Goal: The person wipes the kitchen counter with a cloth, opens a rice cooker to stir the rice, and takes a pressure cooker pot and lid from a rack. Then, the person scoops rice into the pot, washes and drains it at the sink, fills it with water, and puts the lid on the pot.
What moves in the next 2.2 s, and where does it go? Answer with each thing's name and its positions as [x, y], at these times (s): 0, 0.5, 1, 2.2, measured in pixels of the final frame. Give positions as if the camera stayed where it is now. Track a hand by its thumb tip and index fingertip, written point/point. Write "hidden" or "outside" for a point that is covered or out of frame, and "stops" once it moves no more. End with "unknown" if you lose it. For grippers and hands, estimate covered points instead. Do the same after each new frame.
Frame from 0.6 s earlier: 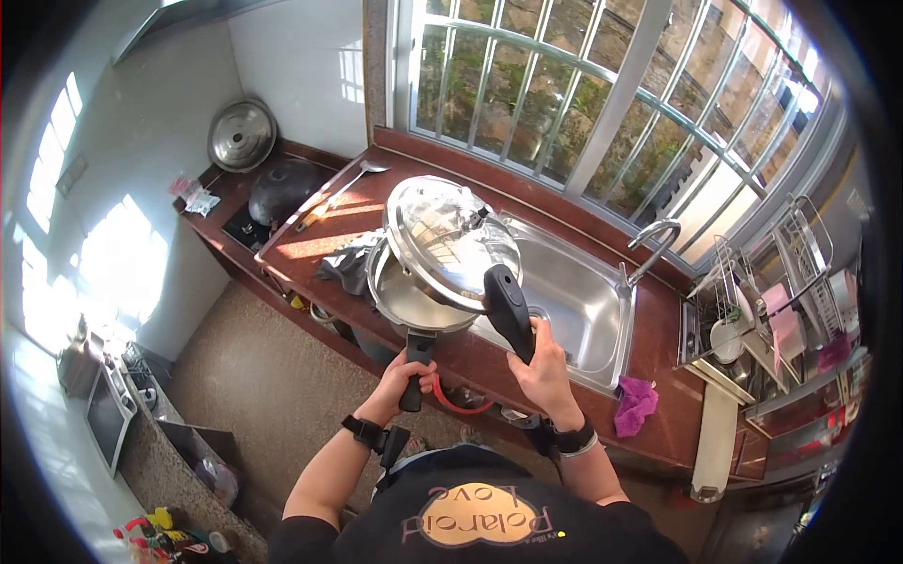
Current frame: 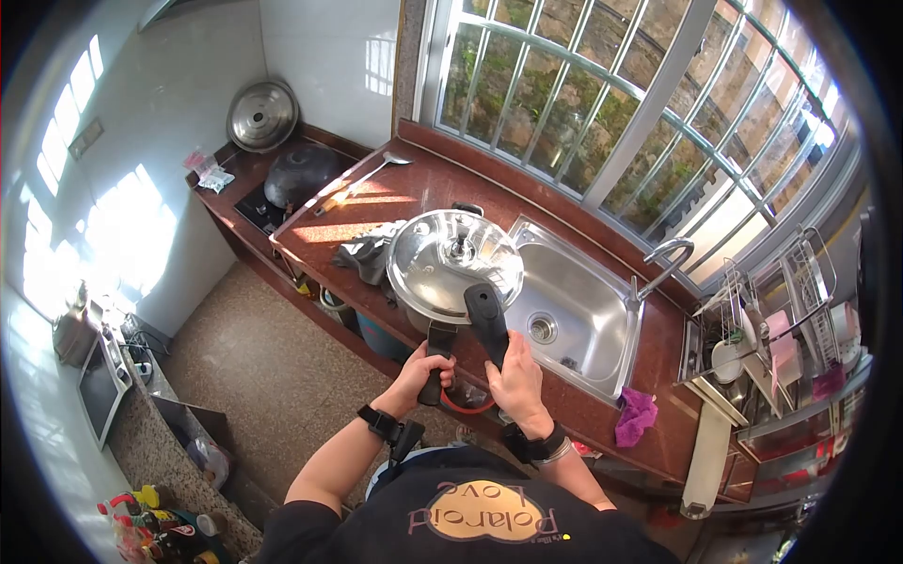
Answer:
left hand: [449, 363]/[447, 344] [448, 355]/[447, 346] [446, 338]/[455, 345] [448, 397]/[438, 368]
right hand: [491, 365]/[511, 333] [482, 361]/[487, 337] [460, 361]/[464, 337] [464, 207]/[464, 215]

